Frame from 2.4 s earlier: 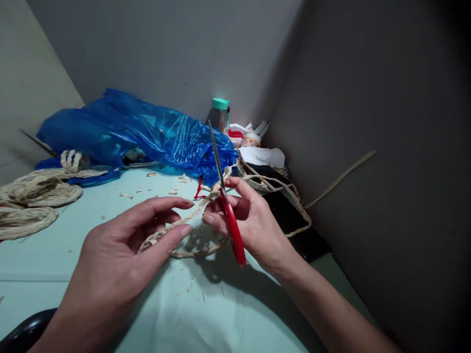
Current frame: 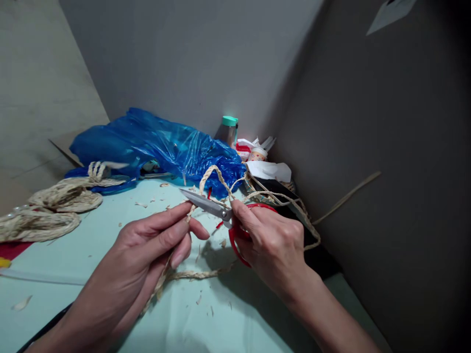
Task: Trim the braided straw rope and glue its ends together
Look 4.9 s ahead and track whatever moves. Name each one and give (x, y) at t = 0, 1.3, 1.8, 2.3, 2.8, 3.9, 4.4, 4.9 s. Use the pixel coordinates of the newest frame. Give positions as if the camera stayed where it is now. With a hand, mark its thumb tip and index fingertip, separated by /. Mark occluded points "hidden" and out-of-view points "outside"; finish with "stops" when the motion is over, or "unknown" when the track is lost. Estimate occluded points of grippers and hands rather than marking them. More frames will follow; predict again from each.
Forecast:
red-handled scissors: (227, 213) (268, 195) (227, 213) (222, 214) (251, 206) (265, 197) (228, 216) (227, 217)
braided straw rope: (201, 192) (222, 223) (204, 206) (207, 199) (214, 219) (224, 223) (206, 195) (206, 196)
left hand: (199, 223)/(202, 210) (209, 239)/(209, 228) (197, 228)/(198, 226) (197, 226)/(195, 244) (209, 235)/(213, 223) (211, 238)/(212, 245) (192, 222)/(191, 215) (192, 223)/(189, 224)
right hand: (242, 217)/(231, 208) (236, 208)/(251, 200) (211, 238)/(227, 211) (234, 233)/(227, 209) (222, 217)/(232, 204) (230, 216)/(244, 196) (220, 240)/(226, 216) (232, 232)/(224, 206)

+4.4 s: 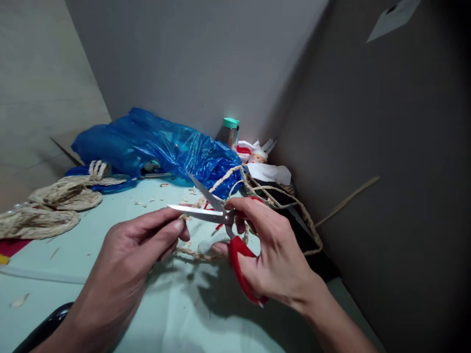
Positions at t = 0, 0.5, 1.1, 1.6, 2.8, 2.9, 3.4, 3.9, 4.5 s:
red-handled scissors: (227, 218) (226, 218) (226, 215) (236, 207) (223, 222) (223, 223) (223, 223) (223, 224) (226, 218)
braided straw rope: (206, 196) (205, 197) (200, 196) (196, 197) (196, 193) stops
left hand: (191, 223)/(190, 216) (191, 224)/(189, 224) (189, 219)/(187, 205) (188, 218)/(188, 202) (189, 219)/(186, 193) (190, 218)/(187, 196) (190, 215)/(186, 207) (193, 219)/(189, 210) (196, 215)/(192, 204)
right hand: (219, 242)/(225, 217) (231, 234)/(224, 207) (239, 227)/(228, 211) (248, 224)/(234, 211) (237, 231)/(225, 208) (236, 232)/(224, 209) (239, 223)/(227, 213) (241, 228)/(226, 215) (243, 230)/(228, 223)

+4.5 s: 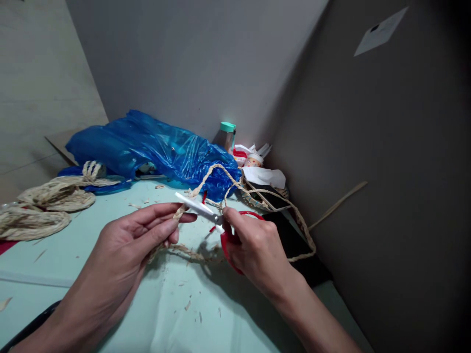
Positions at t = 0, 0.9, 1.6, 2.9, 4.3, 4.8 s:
red-handled scissors: (220, 221) (219, 218) (220, 226) (218, 227) (215, 232) (215, 232)
braided straw rope: (193, 194) (191, 208) (196, 197) (187, 200) (199, 201) (199, 202)
left hand: (189, 217)/(185, 206) (175, 224)/(178, 215) (180, 221)/(183, 217) (184, 224)/(190, 212) (185, 222)/(187, 230) (187, 221)/(188, 229)
right hand: (237, 233)/(222, 225) (228, 241)/(216, 230) (224, 239)/(219, 222) (223, 241)/(217, 219) (233, 238)/(221, 234) (231, 237)/(217, 232)

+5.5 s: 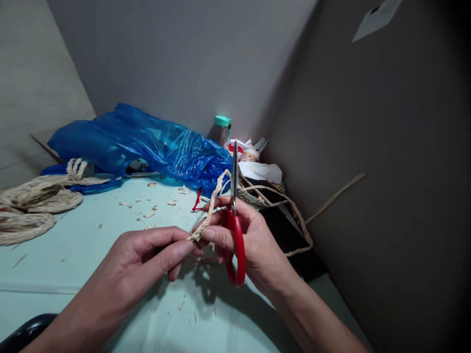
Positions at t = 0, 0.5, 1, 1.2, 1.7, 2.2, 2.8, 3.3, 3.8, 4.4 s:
red-handled scissors: (233, 214) (249, 203) (252, 199) (254, 199) (257, 198) (236, 213) (243, 207) (235, 214) (231, 215) (247, 204)
left hand: (192, 242)/(182, 275) (192, 240)/(194, 244) (189, 240)/(199, 250) (197, 246)/(204, 235) (192, 237)/(178, 273) (194, 244)/(192, 250) (203, 245)/(196, 257) (199, 240)/(197, 251) (192, 240)/(194, 269) (195, 232)/(188, 265)
right hand: (198, 239)/(209, 210) (214, 213)/(226, 194) (216, 216)/(225, 194) (218, 211)/(231, 195) (227, 203)/(234, 195) (199, 228)/(212, 205) (203, 227)/(216, 199) (195, 242)/(211, 208) (191, 241)/(216, 213) (213, 211)/(237, 204)

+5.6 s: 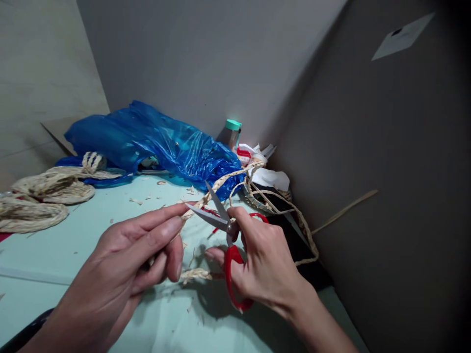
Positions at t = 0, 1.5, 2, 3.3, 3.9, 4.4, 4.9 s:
braided straw rope: (203, 202) (209, 199) (207, 203) (211, 208) (216, 200) (210, 207) (209, 199)
left hand: (191, 217)/(196, 218) (198, 219)/(201, 216) (196, 223)/(196, 209) (197, 229)/(194, 234) (198, 233)/(200, 220) (201, 224)/(203, 212) (197, 227)/(195, 211)
right hand: (208, 252)/(224, 234) (217, 240)/(226, 223) (225, 237)/(230, 213) (220, 244)/(228, 228) (245, 238)/(236, 230) (220, 232)/(229, 234) (220, 235)/(231, 227)

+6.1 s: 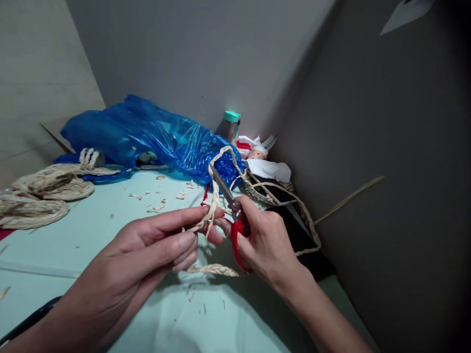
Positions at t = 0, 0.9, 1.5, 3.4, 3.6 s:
red-handled scissors: (235, 209) (233, 221) (228, 220) (240, 216) (236, 213)
braided straw rope: (212, 211) (192, 180) (202, 188) (199, 189) (203, 206)
left hand: (203, 230)/(203, 209) (180, 205)/(183, 190) (194, 218)/(196, 209) (185, 200)/(182, 221) (201, 211)/(191, 234)
right hand: (218, 221)/(234, 224) (226, 227)/(227, 207) (236, 232)/(229, 219) (203, 213)/(214, 209) (182, 213)/(210, 206)

